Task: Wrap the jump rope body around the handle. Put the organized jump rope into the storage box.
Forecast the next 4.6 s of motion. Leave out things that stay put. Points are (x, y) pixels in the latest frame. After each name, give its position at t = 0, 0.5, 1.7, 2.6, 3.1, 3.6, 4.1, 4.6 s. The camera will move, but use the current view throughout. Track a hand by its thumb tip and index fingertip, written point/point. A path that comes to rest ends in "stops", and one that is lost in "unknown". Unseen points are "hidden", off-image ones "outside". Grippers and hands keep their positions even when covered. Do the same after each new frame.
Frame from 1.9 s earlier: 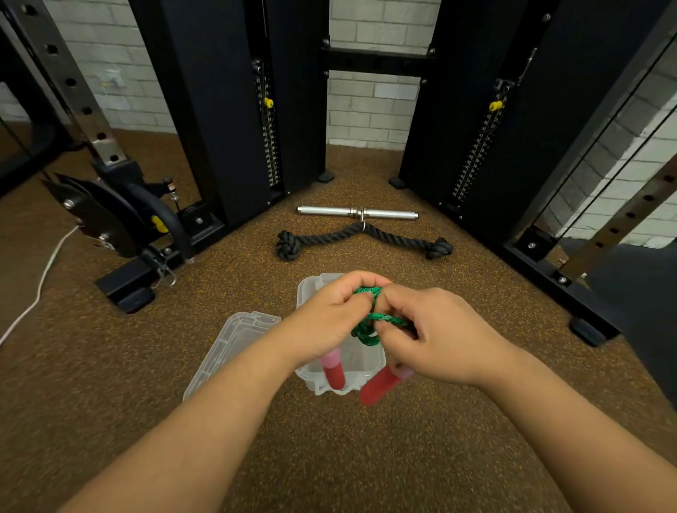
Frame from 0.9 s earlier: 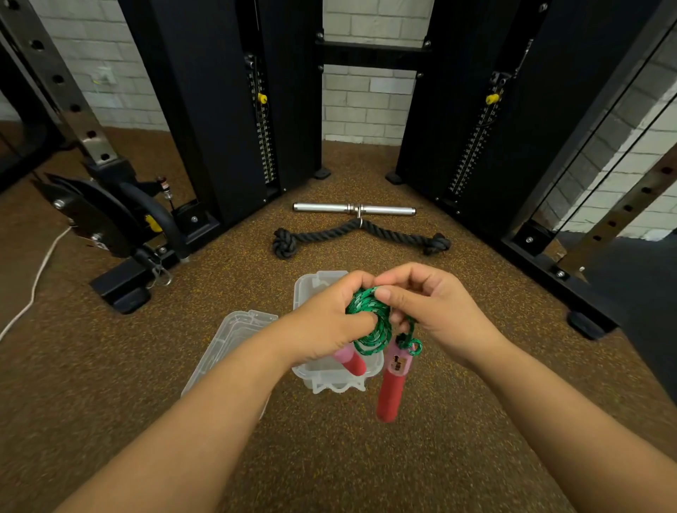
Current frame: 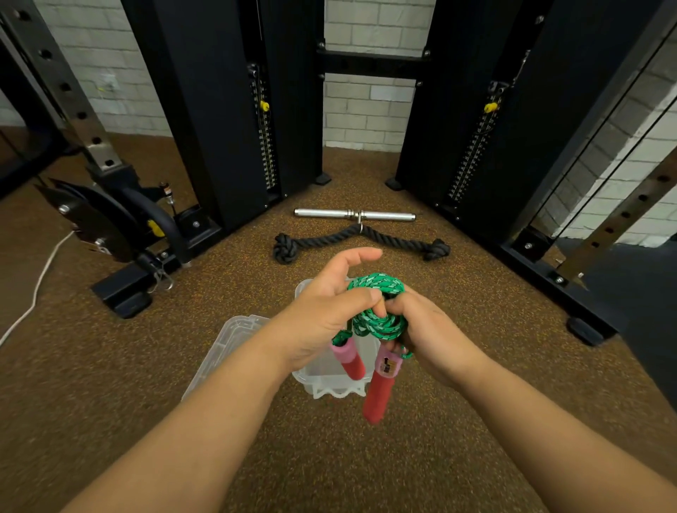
green jump rope with red and pink handles: (373, 333) (362, 324) (371, 339) (366, 328) (365, 310) (349, 328) (348, 321) (347, 315)
left hand: (380, 296)/(388, 254) (350, 255)/(355, 254) (374, 275)/(388, 265) (363, 307)/(366, 264) (353, 286)/(373, 258) (335, 273)/(341, 248) (334, 265)/(342, 244) (331, 281)/(339, 276)
right hand: (383, 307)/(362, 305) (369, 317)/(363, 293) (358, 309)/(361, 289) (370, 306)/(364, 296) (355, 318)/(365, 286) (342, 389)/(334, 372) (340, 368)/(324, 360) (340, 333)/(342, 324)

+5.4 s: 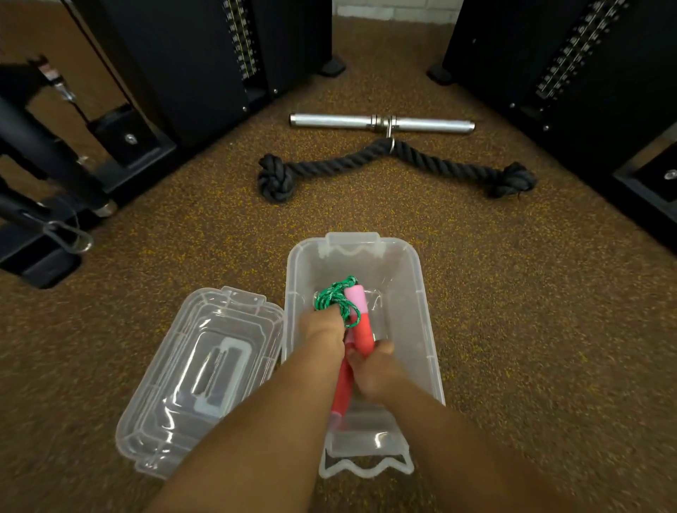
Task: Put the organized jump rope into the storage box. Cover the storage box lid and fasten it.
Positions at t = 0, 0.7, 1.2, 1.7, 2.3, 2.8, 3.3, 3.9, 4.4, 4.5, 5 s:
green jump rope with red and pink handles: (349, 319) (353, 317) (362, 324) (352, 328) (364, 342) stops
clear plastic box lid with white handle: (206, 376) (206, 376) (206, 376) (206, 376) (206, 376) (206, 376) (204, 380) (145, 367) (190, 348) (237, 340) (368, 338)
left hand: (345, 311)/(346, 312) (350, 335)/(344, 343) (349, 363)/(344, 361) (352, 366)/(341, 362) (232, 282)/(253, 263) (178, 402)/(166, 359) (221, 409)/(206, 376) (136, 365)/(133, 352) (87, 404)/(102, 370) (139, 389)/(151, 347) (302, 395)/(299, 336)
right hand: (347, 346)/(367, 354) (348, 378)/(354, 382) (348, 350)/(359, 378) (350, 373)/(366, 365) (279, 311)/(283, 282) (202, 451)/(210, 404) (225, 451)/(218, 451) (140, 434)/(100, 443) (284, 407)/(292, 367) (328, 402)/(330, 370) (435, 391)/(439, 375)

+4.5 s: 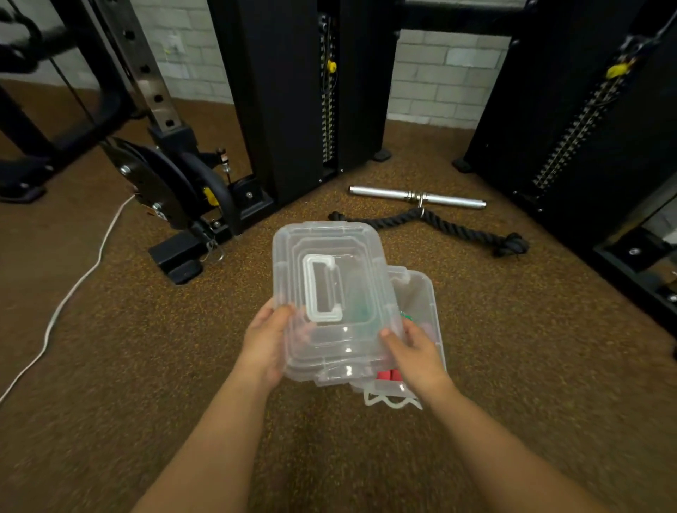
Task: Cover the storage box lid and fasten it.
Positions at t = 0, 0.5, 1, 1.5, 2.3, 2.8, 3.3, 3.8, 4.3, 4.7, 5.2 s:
clear plastic box lid with white handle: (335, 301) (399, 327) (393, 325) (392, 328) (399, 337) (399, 336) (400, 336) (398, 337) (396, 337) (394, 340) (395, 343)
left hand: (300, 308)/(299, 295) (360, 347)/(357, 319) (353, 352)/(357, 343) (348, 357)/(353, 344) (411, 411)/(401, 348) (387, 400)/(401, 344) (397, 397)/(403, 344) (362, 338)/(354, 326) (371, 316)/(357, 283) (392, 277)/(370, 268) (405, 274)/(382, 279)
right hand: (382, 332)/(382, 322) (439, 355)/(444, 358) (433, 353)/(436, 349) (433, 360)/(433, 358) (434, 369)/(422, 393) (434, 369)/(415, 393) (436, 369)/(442, 389) (440, 350)/(438, 341) (400, 322)/(406, 295) (399, 323)/(405, 301) (422, 297)/(422, 280)

